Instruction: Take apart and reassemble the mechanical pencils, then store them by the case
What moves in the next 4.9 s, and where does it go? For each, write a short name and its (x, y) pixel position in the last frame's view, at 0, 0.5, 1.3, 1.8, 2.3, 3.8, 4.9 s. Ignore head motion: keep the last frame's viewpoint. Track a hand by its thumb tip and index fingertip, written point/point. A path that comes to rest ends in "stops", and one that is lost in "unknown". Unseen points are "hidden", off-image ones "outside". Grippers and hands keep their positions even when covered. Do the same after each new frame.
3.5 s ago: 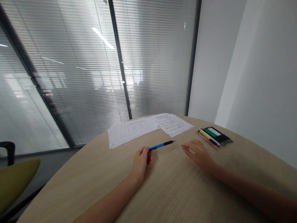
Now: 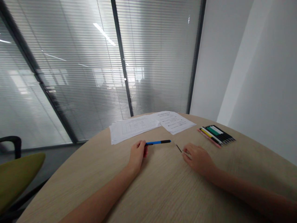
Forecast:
blue pen barrel: (154, 143) (162, 151) (159, 141) (158, 139) (159, 141) (154, 143) (150, 142)
black pen grip sleeve: (165, 142) (174, 155) (183, 144) (180, 149) (178, 152) (177, 150) (177, 150)
left hand: (146, 141)/(147, 148) (153, 146)/(152, 155) (147, 141)/(149, 147) (146, 140)/(148, 146) (147, 141)/(150, 147) (144, 134)/(142, 143) (139, 137)/(139, 143)
right hand: (185, 154)/(184, 154) (181, 158)/(177, 155) (187, 147)/(183, 144) (184, 151)/(181, 149) (181, 149)/(177, 149) (189, 154)/(183, 151) (168, 159)/(168, 162)

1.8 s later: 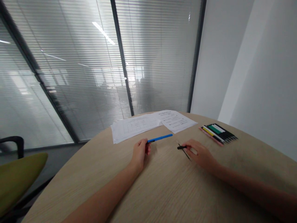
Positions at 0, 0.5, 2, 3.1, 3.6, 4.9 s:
blue pen barrel: (160, 138) (161, 140) (156, 141) (152, 140) (170, 149) (168, 155)
left hand: (148, 139)/(150, 145) (149, 140)/(152, 146) (146, 133)/(144, 142) (141, 136)/(141, 142) (156, 141)/(156, 149) (159, 151)/(165, 159)
right hand: (186, 149)/(182, 148) (183, 148)/(179, 148) (191, 152)/(185, 150) (170, 158)/(170, 161) (180, 155)/(175, 146) (168, 157)/(163, 157)

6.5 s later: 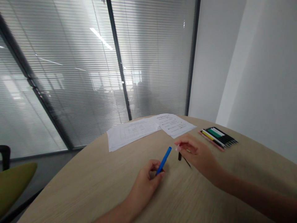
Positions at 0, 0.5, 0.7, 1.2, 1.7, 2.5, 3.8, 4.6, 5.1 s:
blue pen barrel: (164, 160) (169, 168) (169, 167) (167, 165) (168, 166) (167, 163) (164, 166) (164, 166) (165, 168)
black pen grip sleeve: (180, 156) (180, 156) (180, 156) (180, 156) (180, 156) (178, 148) (169, 154) (170, 155) (171, 157)
thin black pen refill: (186, 160) (186, 160) (186, 160) (186, 160) (186, 160) (186, 160) (186, 160) (180, 154) (195, 133)
small white plastic pen insert: (177, 149) (181, 149) (183, 147) (179, 150) hidden hidden hidden hidden hidden
left hand: (162, 173)/(163, 169) (164, 180)/(166, 175) (164, 180)/(166, 176) (163, 178)/(166, 173) (164, 179)/(166, 175) stops
right hand: (179, 148)/(175, 146) (182, 149)/(179, 148) (185, 148)/(181, 142) (186, 149)/(178, 150) (184, 154)/(171, 152) (181, 149)/(175, 149) (184, 150)/(178, 152) (187, 167)/(187, 169) (205, 126)/(203, 124)

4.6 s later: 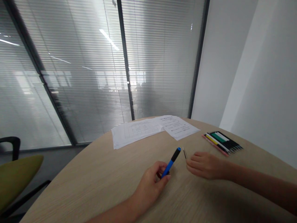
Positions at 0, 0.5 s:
thin black pen refill: (185, 155) (204, 135)
right hand: (192, 168)/(192, 170) (214, 129)/(211, 127)

